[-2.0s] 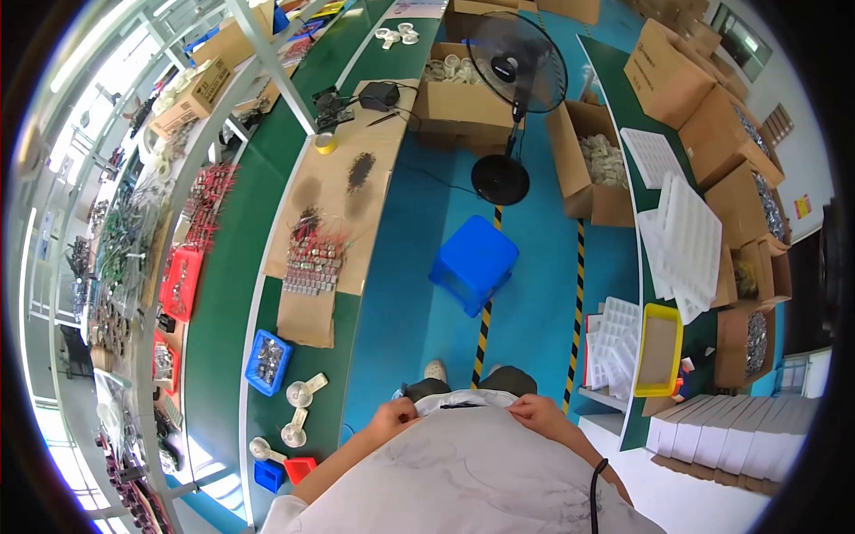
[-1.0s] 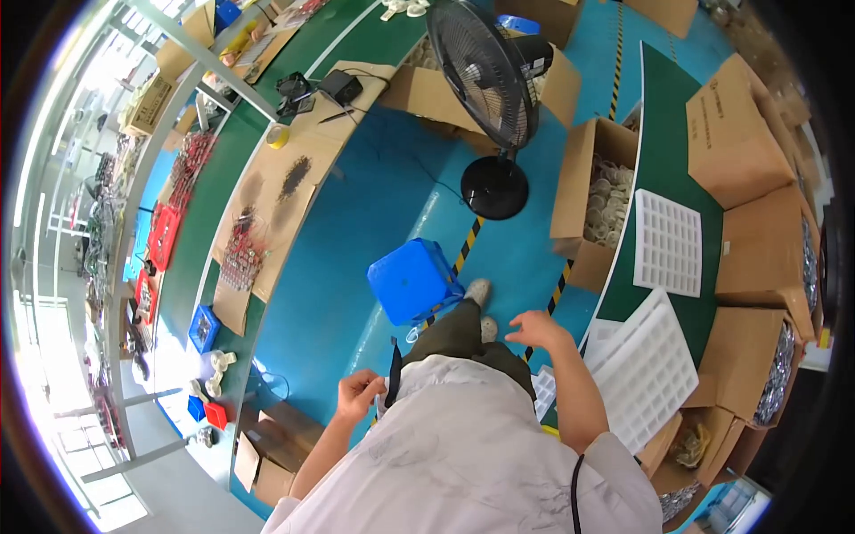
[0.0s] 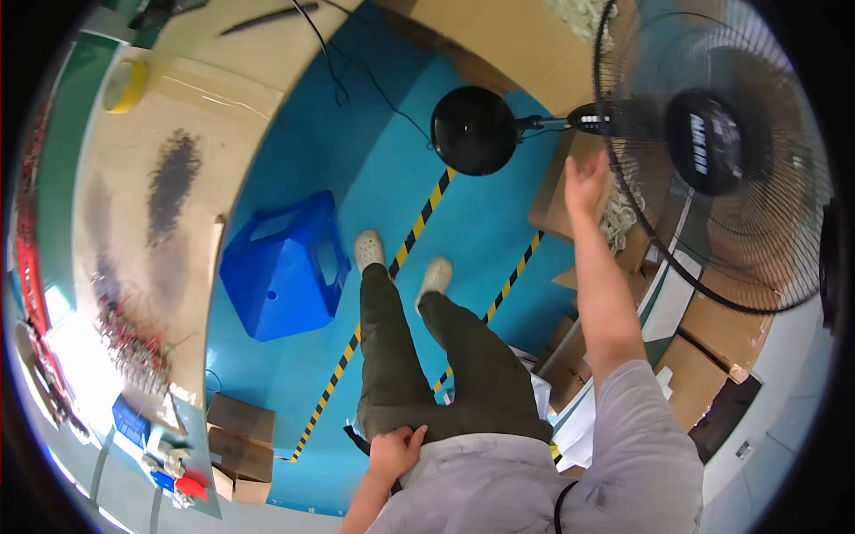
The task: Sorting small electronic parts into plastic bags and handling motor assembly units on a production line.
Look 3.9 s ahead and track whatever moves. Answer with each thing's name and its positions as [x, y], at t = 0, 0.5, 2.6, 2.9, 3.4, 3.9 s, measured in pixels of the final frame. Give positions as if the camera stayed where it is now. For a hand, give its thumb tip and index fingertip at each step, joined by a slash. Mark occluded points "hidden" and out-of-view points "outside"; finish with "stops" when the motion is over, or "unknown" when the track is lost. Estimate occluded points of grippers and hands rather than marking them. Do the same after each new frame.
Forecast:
black marker pen: [267, 19] [267, 19] [267, 19] [267, 19] [267, 19] [256, 81]
left hand: [426, 431]/[413, 444] [422, 427]/[414, 444] [333, 429]/[344, 425] [349, 420]/[353, 414] [320, 404]/[333, 400] [376, 417]/[388, 413]
right hand: [571, 160]/[598, 155] [592, 128]/[620, 127] outside [310, 5]/outside [277, 13]/outside [278, 83]/[285, 78]

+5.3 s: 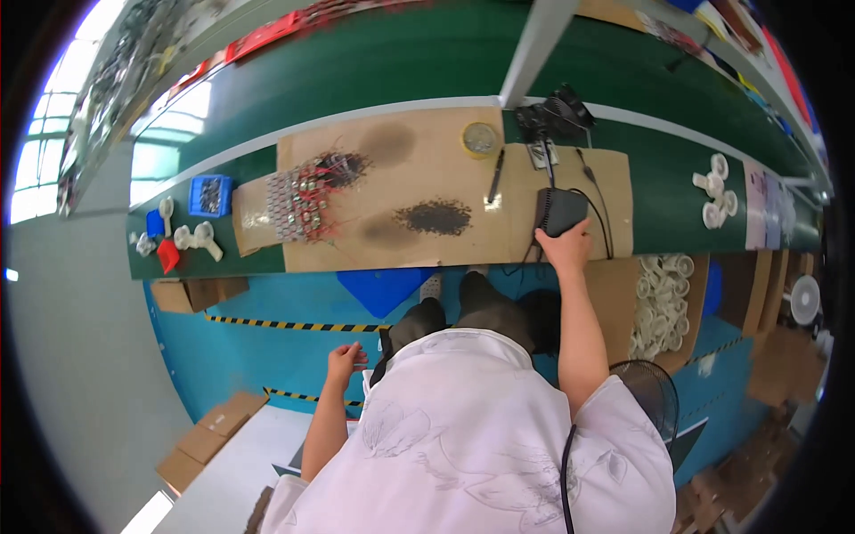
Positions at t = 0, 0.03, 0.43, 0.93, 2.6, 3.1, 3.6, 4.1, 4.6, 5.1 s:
black soldering station control box: [561, 212] [557, 210] [553, 207] [538, 215] [554, 223] stops
left hand: [357, 343]/[361, 348] [357, 345]/[361, 350] [353, 333]/[354, 338] [375, 278]/[374, 283] unknown
right hand: [543, 231]/[593, 217] [537, 229]/[588, 216] [535, 231]/[583, 210] [552, 217]/[580, 210] [535, 162]/[540, 152] [531, 132]/[532, 126] unknown

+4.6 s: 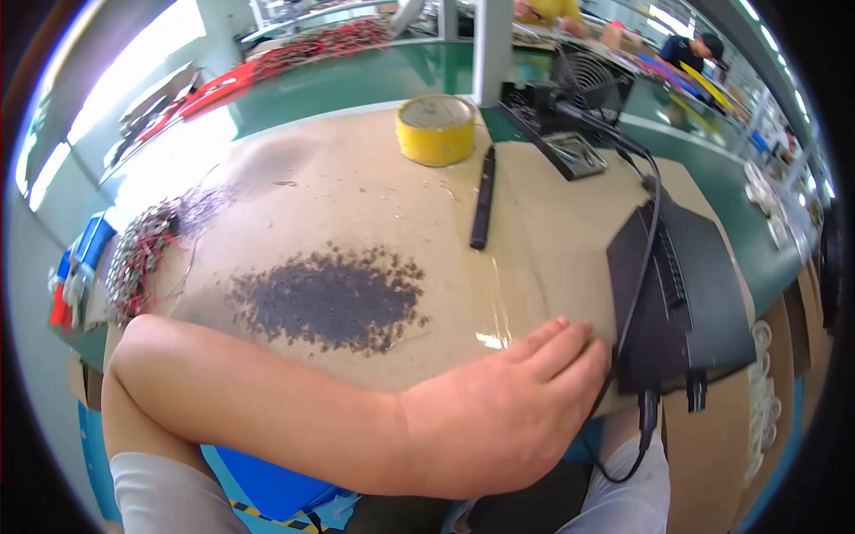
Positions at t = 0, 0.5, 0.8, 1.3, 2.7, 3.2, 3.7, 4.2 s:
left hand: [555, 428]/[582, 365] [585, 477]/[594, 427] [586, 459]/[619, 398] [590, 453]/[610, 409] [569, 464]/[600, 418] [532, 428]/[562, 387] [493, 424]/[540, 376] [513, 436]/[558, 379]

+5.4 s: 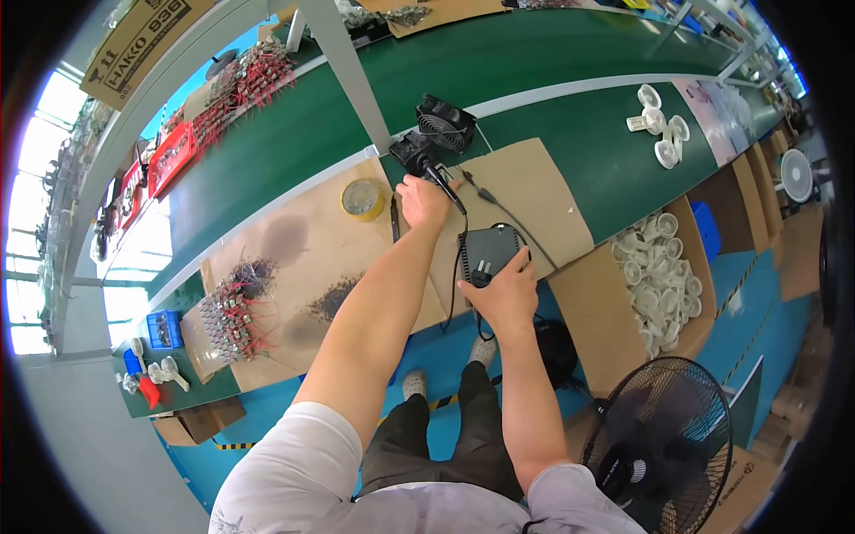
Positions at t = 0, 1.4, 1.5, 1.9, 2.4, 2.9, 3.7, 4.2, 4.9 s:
black soldering station control box: [490, 256] [497, 257] [496, 255] [490, 290] [414, 386] [338, 445] [251, 492] [208, 495] [169, 490]
black stand with soldering iron: [421, 160] [428, 203] [424, 210] [389, 278] [304, 387] [274, 480] [239, 525] [217, 532] [184, 517]
left hand: [457, 185]/[413, 183] [456, 237]/[420, 233] [449, 244]/[414, 241] [420, 308]/[389, 298] [353, 397]/[323, 389] [320, 470]/[298, 473] [275, 517]/[269, 523] [243, 524]/[241, 530] [203, 515]/[205, 520]
right hand: [470, 285]/[531, 249] [476, 289]/[536, 248] [476, 288]/[535, 248] [470, 322]/[533, 279] [407, 416]/[456, 364] [354, 467]/[359, 412] [275, 507]/[252, 470] [225, 505]/[200, 472] [183, 500]/[166, 474]

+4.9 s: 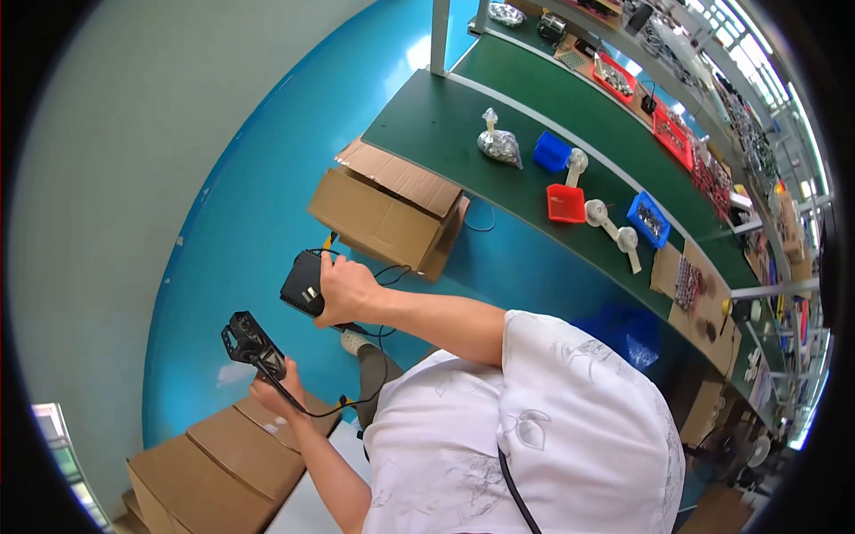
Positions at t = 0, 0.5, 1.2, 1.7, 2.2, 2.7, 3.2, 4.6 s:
black soldering station control box: [309, 283] [234, 198] [240, 99] [294, 43] outside outside outside [587, 5]
black stand with soldering iron: [254, 347] [185, 244] [190, 121] [250, 41] outside outside outside outside
left hand: [290, 362]/[271, 370] [203, 264]/[187, 267] [193, 138]/[181, 137] [246, 53]/[238, 50] [304, 2]/outside outside outside outside
right hand: [327, 323]/[335, 253] [233, 231]/[265, 179] [227, 115]/[268, 92] [279, 46]/[319, 42] [334, 2]/[369, 3] outside outside [585, 2]/[588, 9]

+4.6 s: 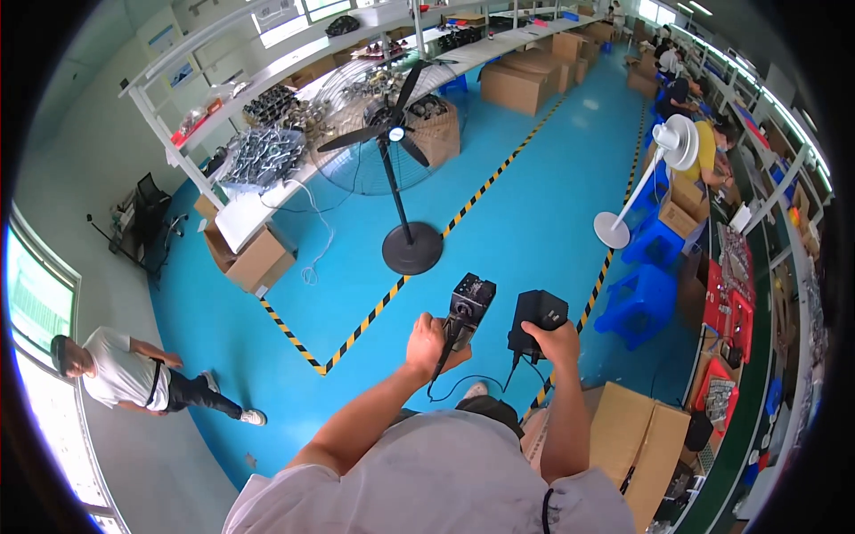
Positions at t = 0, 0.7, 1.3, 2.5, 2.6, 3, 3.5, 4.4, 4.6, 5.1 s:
black soldering station control box: [538, 323] [590, 204] [562, 126] [420, 96] [412, 98] [398, 106] [396, 107] [385, 105] stops
black stand with soldering iron: [468, 308] [546, 183] [506, 117] [399, 119] [393, 121] [379, 131] [374, 135] [374, 138] [376, 136] [369, 140]
left hand: [467, 346]/[446, 327] [545, 206]/[527, 194] [520, 133]/[501, 131] [418, 121]/[409, 127] [413, 123]/[405, 129] [403, 132]/[391, 139] [389, 136]/[379, 141] [389, 142]/[373, 145] [387, 144]/[377, 146] [377, 150]/[372, 152]
right hand: [532, 325]/[548, 326] [583, 212]/[603, 218] [561, 135]/[571, 134] [421, 102]/[423, 95] [412, 104]/[415, 98] [402, 113]/[406, 105] [399, 120]/[407, 105] [389, 117]/[394, 106] [396, 112]/[401, 108] [398, 107]/[398, 110]

